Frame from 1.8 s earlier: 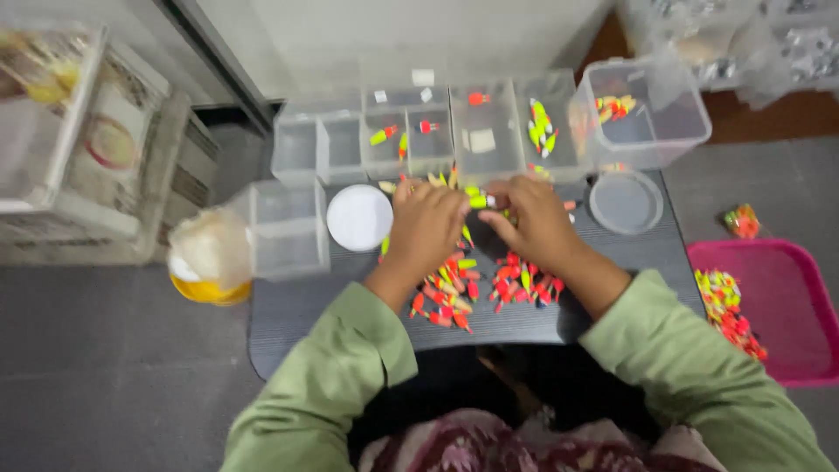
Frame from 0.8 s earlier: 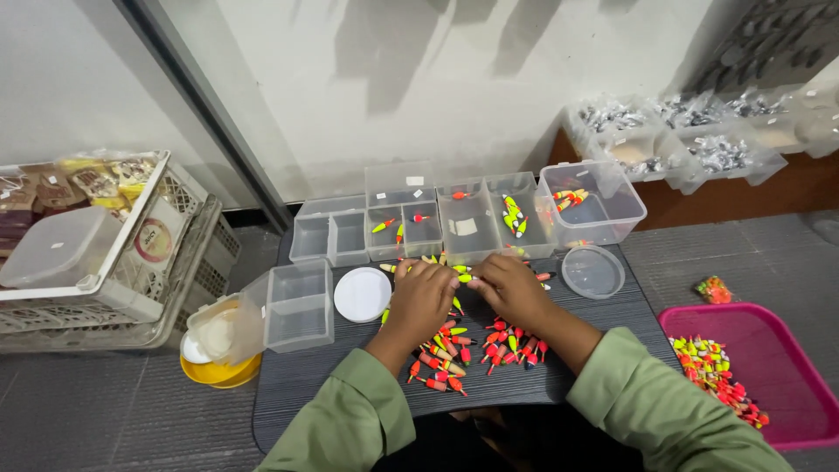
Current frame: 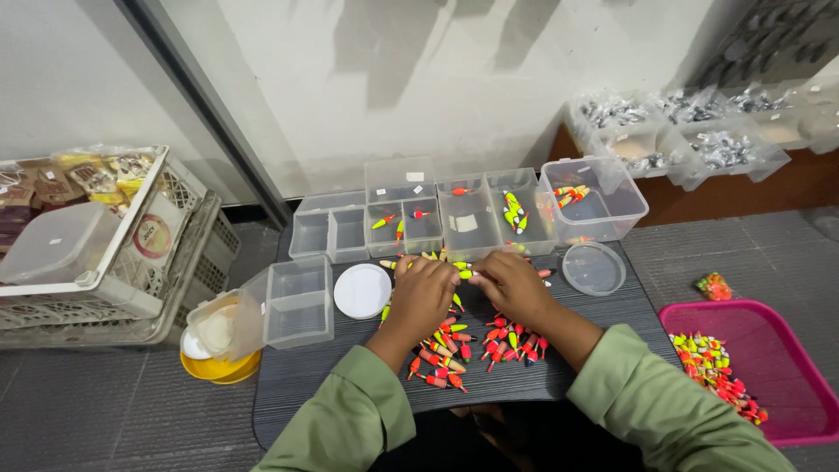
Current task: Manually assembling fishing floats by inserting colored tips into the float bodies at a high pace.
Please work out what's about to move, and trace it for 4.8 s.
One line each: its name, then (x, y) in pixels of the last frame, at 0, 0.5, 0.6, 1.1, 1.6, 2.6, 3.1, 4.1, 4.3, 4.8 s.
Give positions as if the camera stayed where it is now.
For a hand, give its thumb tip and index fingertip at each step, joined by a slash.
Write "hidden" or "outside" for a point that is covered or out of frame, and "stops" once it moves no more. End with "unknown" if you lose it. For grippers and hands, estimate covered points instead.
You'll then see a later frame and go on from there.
yellow float with white end: (465, 274) (467, 272) (469, 270) (468, 274) (468, 276) (519, 223) (517, 238) stops
left hand: (458, 277)/(454, 281) (462, 276)/(457, 280) (460, 274)/(454, 278) (461, 275)/(454, 281) (460, 275)/(452, 284) (451, 268)/(451, 252) (459, 277)/(461, 264) (458, 270)/(453, 270) stops
right hand: (471, 280)/(471, 269) (472, 275)/(473, 274) (469, 282)/(470, 264) (472, 283)/(471, 270) (471, 283)/(473, 274) (529, 226)/(525, 217) (475, 283)/(477, 271) (469, 276)/(470, 263) (469, 273)/(472, 269) (469, 277)/(471, 259)

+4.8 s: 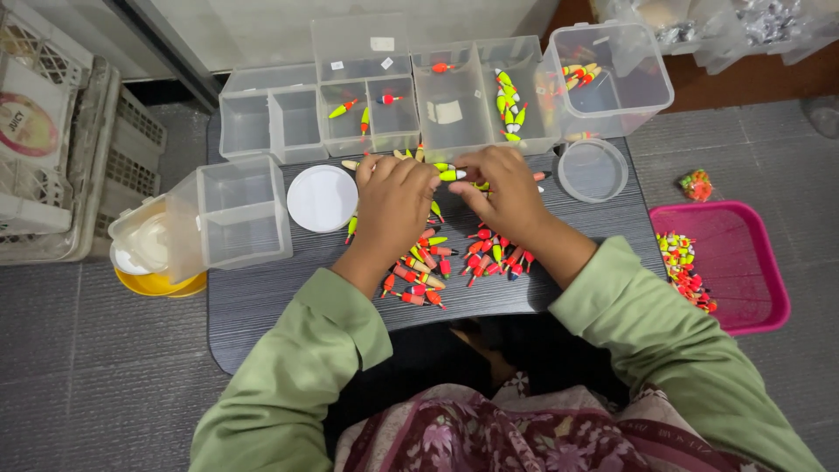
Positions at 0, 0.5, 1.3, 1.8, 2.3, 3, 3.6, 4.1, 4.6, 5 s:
left hand: (438, 179)/(434, 177) (441, 181)/(437, 181) (439, 180)/(434, 179) (441, 181)/(435, 183) (442, 183)/(435, 185) (441, 181)/(433, 188) (442, 183)/(434, 190) (445, 184)/(435, 190) (445, 184)/(432, 194) (448, 188)/(429, 200)
right hand: (452, 186)/(455, 164) (454, 184)/(452, 166) (448, 188)/(454, 165) (450, 185)/(455, 172) (452, 185)/(455, 175) (450, 189)/(452, 173) (451, 192)/(456, 181) (453, 189)/(455, 182) (454, 196)/(456, 192) (447, 196)/(451, 185)

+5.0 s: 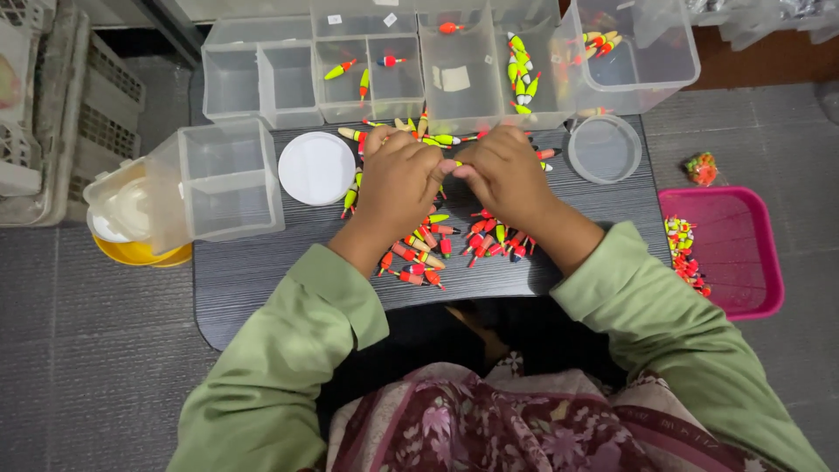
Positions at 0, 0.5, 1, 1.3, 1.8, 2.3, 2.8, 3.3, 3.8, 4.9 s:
yellow float with white end: (456, 164) (454, 169) (523, 104) hidden hidden hidden hidden hidden hidden hidden
yellow float with white end: hidden hidden (488, 161) (486, 158) (460, 153) (460, 152) (459, 153) stops
left hand: (454, 161)/(432, 174) (451, 159)/(434, 171) (438, 145)/(432, 119) (445, 155)/(442, 134) (444, 151)/(441, 151) (448, 153)/(441, 156) stops
right hand: (452, 170)/(457, 159) (456, 174)/(456, 176) (530, 116)/(521, 119) (487, 169)/(491, 157) (461, 161)/(461, 143) (457, 163)/(462, 142) (460, 159)/(458, 142) (462, 157)/(461, 147) (459, 163)/(463, 144) (460, 161)/(462, 152)

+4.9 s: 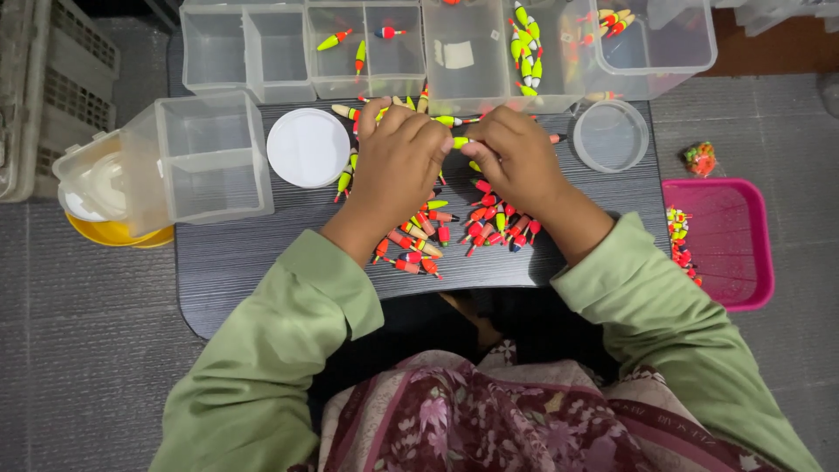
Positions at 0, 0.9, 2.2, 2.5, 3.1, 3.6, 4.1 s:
yellow float with white end: (460, 142) (457, 147) (456, 151) (457, 148) (554, 42) hidden hidden
red float with dark end: (485, 119) (485, 119) (485, 119) (485, 119) (485, 119) (485, 121) (473, 134)
left hand: (451, 138)/(442, 144) (451, 138)/(436, 153) (453, 138)/(431, 166) (447, 136)/(430, 164) (426, 120)/(431, 104) (433, 131)/(439, 127) (450, 142)/(453, 125)
right hand: (462, 145)/(464, 135) (463, 151)/(465, 153) (458, 156)/(465, 155) (456, 161)/(460, 142) (557, 72)/(551, 53) (490, 127)/(494, 112) (476, 141)/(480, 124)

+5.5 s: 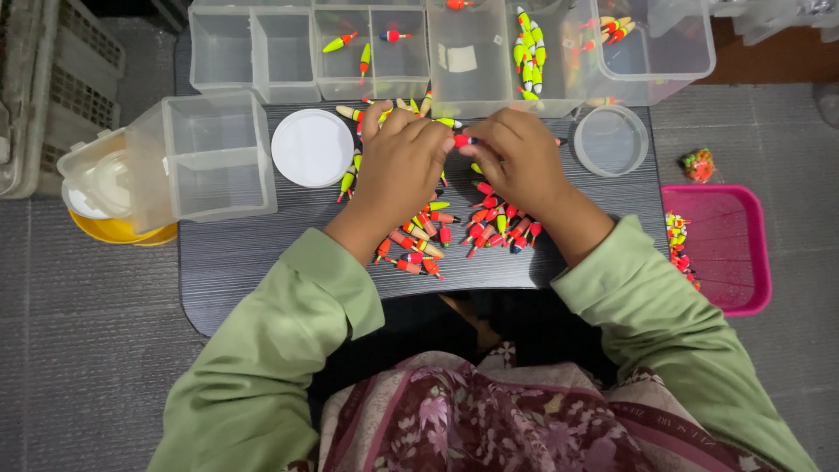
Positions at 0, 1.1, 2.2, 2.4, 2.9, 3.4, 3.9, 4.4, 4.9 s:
red float with dark end: (463, 140) (463, 143) (463, 143) (465, 142) (465, 144) (463, 142) (432, 98) (421, 57) (421, 57)
yellow float with white end: (438, 168) (438, 168) (438, 168) (438, 168) (438, 168) (438, 168) (438, 168) (438, 168) (454, 141)
left hand: (451, 138)/(446, 142) (453, 139)/(446, 142) (453, 139)/(446, 146) (456, 140)/(449, 149) (454, 139)/(447, 149) (455, 140)/(442, 147) (421, 105)/(420, 113) (432, 138)/(440, 121) (444, 144)/(438, 143)
right hand: (462, 147)/(465, 130) (464, 146)/(464, 136) (461, 149)/(465, 132) (462, 147)/(466, 136) (461, 152)/(465, 130) (461, 148)/(465, 132) (472, 140)/(466, 142) (433, 182)/(442, 161) (452, 150)/(457, 140)

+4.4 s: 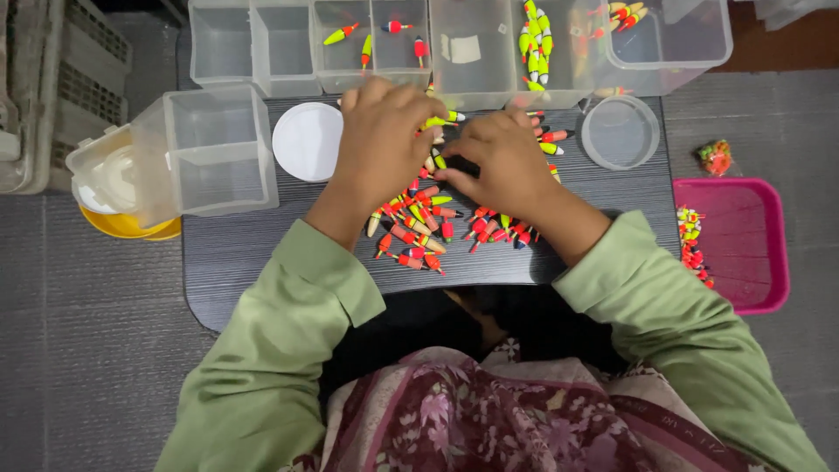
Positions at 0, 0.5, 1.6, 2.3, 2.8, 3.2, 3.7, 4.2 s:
yellow float with white end: (439, 160) (455, 136) (459, 133) stops
left hand: (435, 132)/(442, 114) (446, 138)/(441, 137) (462, 137)/(457, 127) (456, 130)/(460, 122) (454, 130)/(458, 128) stops
right hand: (435, 176)/(445, 155) (454, 143)/(460, 133) (472, 129)/(469, 146) (475, 127)/(474, 143) stops

